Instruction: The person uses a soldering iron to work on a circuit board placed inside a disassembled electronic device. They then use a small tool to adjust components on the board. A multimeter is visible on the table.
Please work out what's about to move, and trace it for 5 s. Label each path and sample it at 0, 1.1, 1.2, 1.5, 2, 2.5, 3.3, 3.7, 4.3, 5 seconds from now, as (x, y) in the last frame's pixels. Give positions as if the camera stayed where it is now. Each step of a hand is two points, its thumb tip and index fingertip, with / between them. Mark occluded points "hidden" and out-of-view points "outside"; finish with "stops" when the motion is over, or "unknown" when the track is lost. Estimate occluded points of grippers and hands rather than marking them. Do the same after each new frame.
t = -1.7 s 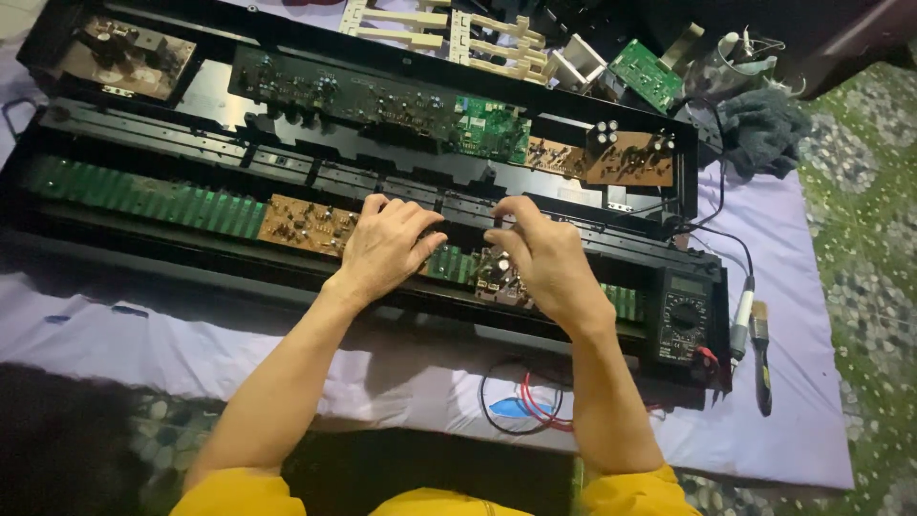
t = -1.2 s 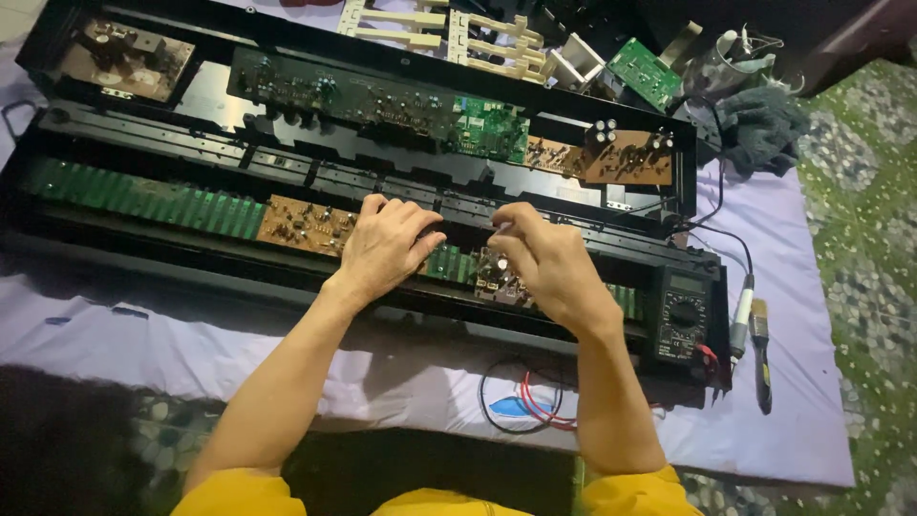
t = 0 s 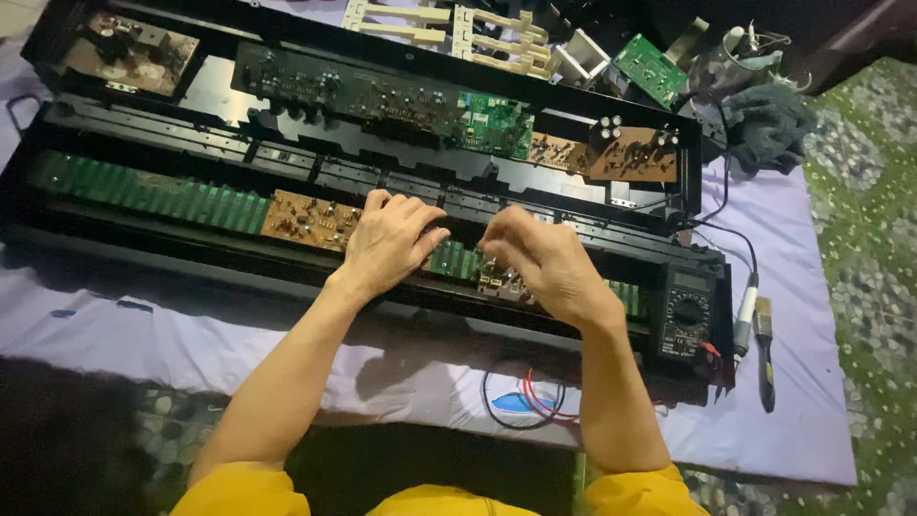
small thin metal tool: (483, 244) (460, 243) (461, 243) (463, 245) (450, 235) (437, 225) hidden hidden hidden hidden
right hand: (488, 244)/(486, 242) (467, 242)/(462, 237) (470, 239)/(465, 237) (474, 238)/(468, 234) (463, 251)/(454, 248) (446, 226)/(447, 231) (468, 198)/(451, 237) (476, 195)/(447, 232) (450, 208)/(451, 214) (464, 195)/(442, 226)

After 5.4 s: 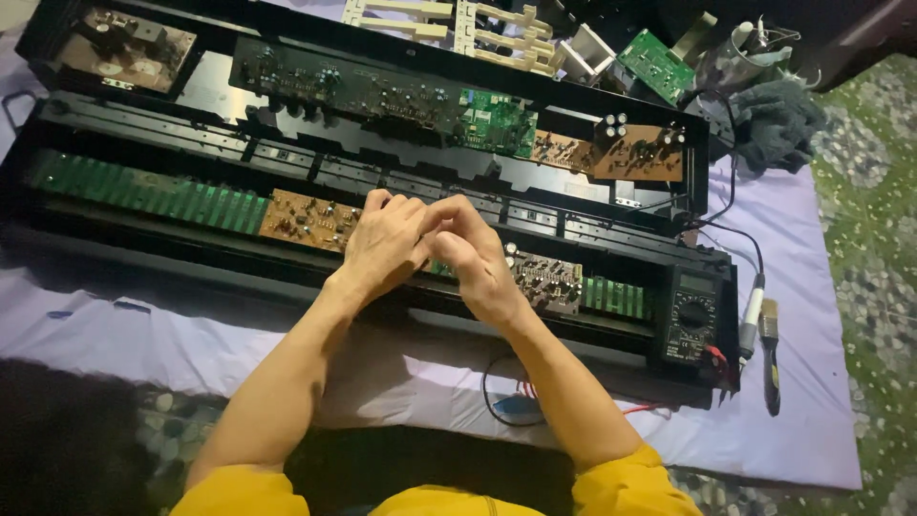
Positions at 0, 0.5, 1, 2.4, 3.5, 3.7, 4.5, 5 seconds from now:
small thin metal tool: hidden (442, 226) (451, 237) (452, 244) (458, 236) (457, 238) (459, 235) (459, 244)
right hand: (440, 233)/(422, 229) (455, 237)/(439, 210) (460, 241)/(447, 224) (458, 247)/(458, 237) (460, 234)/(461, 228) (461, 241)/(461, 236) (455, 227)/(460, 224) (463, 247)/(462, 238)

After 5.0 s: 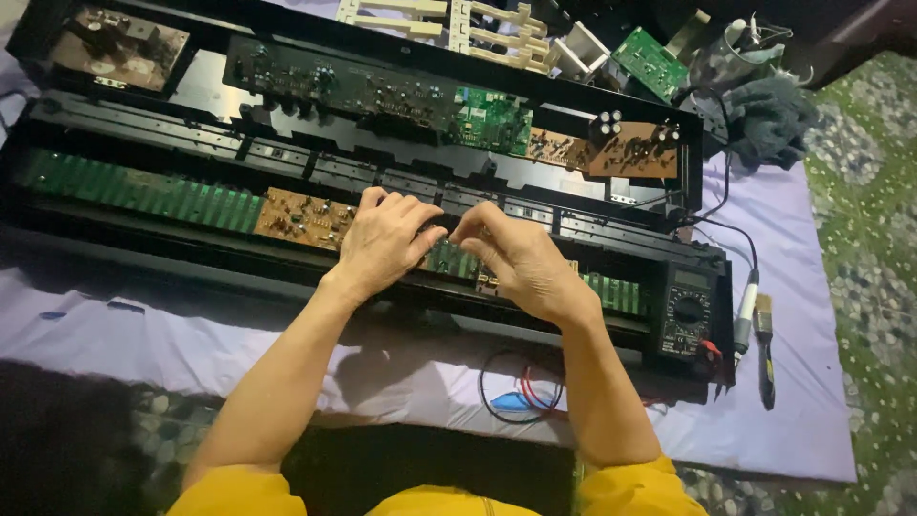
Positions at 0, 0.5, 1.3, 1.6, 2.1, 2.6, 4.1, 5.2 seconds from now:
small thin metal tool: (454, 241) (446, 245) (443, 242) (442, 241) (444, 233) (506, 228) (613, 260) hidden
left hand: (445, 230)/(438, 213) (446, 230)/(438, 213) (443, 229)/(438, 212) (446, 232)/(439, 215) (445, 230)/(438, 212) (445, 230)/(439, 213) (442, 227)/(436, 208) (395, 297)/(397, 282)
right hand: (458, 244)/(458, 235) (456, 248)/(451, 242) (441, 251)/(437, 246) (451, 239)/(452, 237) (450, 234)/(455, 231) (508, 217)/(507, 212) (638, 264)/(635, 258) (704, 400)/(731, 379)

